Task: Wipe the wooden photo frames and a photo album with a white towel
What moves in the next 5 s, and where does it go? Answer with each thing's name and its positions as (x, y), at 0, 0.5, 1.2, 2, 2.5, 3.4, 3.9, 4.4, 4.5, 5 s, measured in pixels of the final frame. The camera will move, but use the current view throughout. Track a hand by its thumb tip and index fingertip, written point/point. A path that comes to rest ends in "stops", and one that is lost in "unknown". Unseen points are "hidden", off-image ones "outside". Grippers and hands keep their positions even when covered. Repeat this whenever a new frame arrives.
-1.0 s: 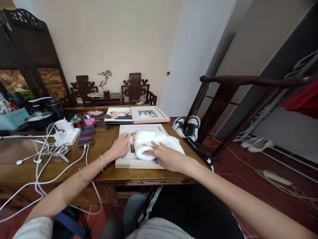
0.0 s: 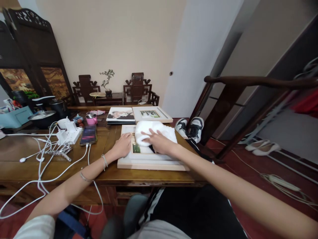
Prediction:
white towel: (153, 133) (150, 147) (142, 131) (157, 151) (152, 151) (157, 121) (165, 126) (187, 158) (181, 156) (162, 127)
left hand: (131, 142)/(135, 136) (130, 143)/(134, 136) (132, 134)/(130, 127) (128, 141)/(134, 136) (130, 140)/(134, 136) (131, 141)/(134, 138) (130, 140)/(134, 140) (132, 141)/(134, 140) (132, 141)/(134, 140) (132, 141)/(134, 137)
right hand: (158, 144)/(140, 141) (159, 157)/(142, 163) (143, 144)/(128, 144) (169, 165)/(148, 165) (158, 165)/(141, 168) (157, 130)/(148, 126) (163, 132)/(155, 132) (203, 179)/(175, 171) (195, 176)/(170, 168) (163, 138)/(152, 134)

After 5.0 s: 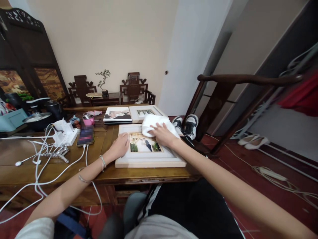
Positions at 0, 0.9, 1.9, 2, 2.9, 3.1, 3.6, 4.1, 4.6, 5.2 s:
white towel: (157, 126) (153, 127) (164, 140) (167, 149) (157, 151) (155, 139) (153, 141) (147, 123) (148, 148) (143, 136)
left hand: (129, 140)/(131, 136) (130, 141)/(132, 136) (129, 140)/(131, 138) (129, 140)/(132, 138) (129, 141)/(132, 138) (129, 141)/(132, 136) (129, 140)/(131, 135) (129, 140)/(131, 134) (132, 137)/(133, 135) (134, 138)/(130, 128)
right hand: (158, 136)/(148, 133) (153, 136)/(144, 133) (173, 150)/(158, 153) (182, 159)/(163, 165) (173, 162)/(154, 165) (161, 149)/(144, 147) (161, 151)/(144, 153) (144, 133)/(135, 130) (159, 157)/(141, 161) (142, 147)/(131, 147)

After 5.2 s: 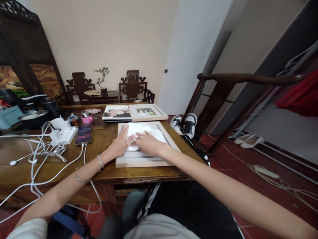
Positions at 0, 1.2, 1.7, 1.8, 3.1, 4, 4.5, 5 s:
white towel: (143, 135) (147, 148) (186, 149) (175, 149) (134, 125) (178, 147) (164, 123) (186, 148)
left hand: (134, 137)/(130, 126) (127, 137)/(132, 133) (130, 139)/(132, 134) (131, 139)/(133, 134) (129, 139)/(132, 136) (129, 139)/(133, 137) (126, 139)/(130, 135) (125, 139)/(130, 135)
right hand: (142, 146)/(131, 146) (140, 164)/(135, 163) (189, 165)/(170, 159) (175, 165)/(159, 161) (132, 132)/(128, 131) (200, 160)/(177, 162) (166, 133)/(156, 130) (195, 144)/(174, 143)

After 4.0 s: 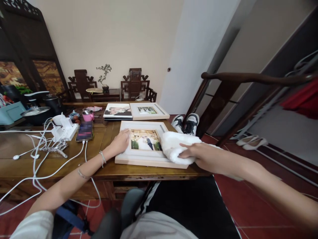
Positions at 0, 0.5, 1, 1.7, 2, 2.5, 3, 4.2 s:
white towel: (179, 146) (165, 122) (186, 147) (168, 145) (161, 130) (169, 139) (161, 112) (165, 143)
right hand: (201, 159)/(177, 161) (167, 132)/(156, 129) (196, 144)/(175, 142) (176, 154)/(157, 153) (167, 141)/(153, 138) (177, 148)/(161, 151) (164, 124)/(152, 123) (173, 150)/(156, 155)

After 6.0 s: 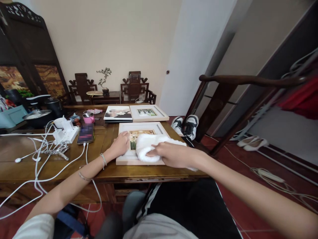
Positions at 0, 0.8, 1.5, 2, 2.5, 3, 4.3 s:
white towel: (154, 147) (146, 142) (153, 145) (148, 149) (148, 149) (177, 145) (171, 135)
left hand: (128, 140)/(132, 137) (128, 137)/(132, 134) (128, 131)/(129, 130) (130, 134)/(130, 135) (129, 133)/(131, 135) (132, 138)/(132, 140) (131, 138)/(131, 134)
right hand: (161, 156)/(146, 159) (151, 147)/(139, 150) (158, 155)/(145, 160) (152, 163)/(137, 162) (149, 163)/(135, 163) (195, 158)/(176, 157) (182, 143)/(166, 147)

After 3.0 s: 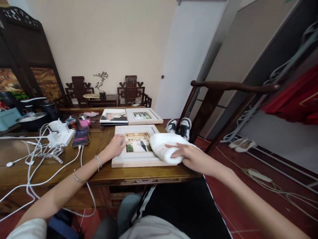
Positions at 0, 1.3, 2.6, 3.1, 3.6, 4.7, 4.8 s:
white towel: (169, 147) (164, 137) (152, 124) (160, 148) (153, 126) (159, 143) (160, 151)
right hand: (186, 159)/(169, 159) (174, 145)/(160, 149) (156, 132)/(145, 130) (172, 157)/(155, 158) (154, 136)/(145, 133) (165, 153)/(152, 154) (170, 161)/(153, 162)

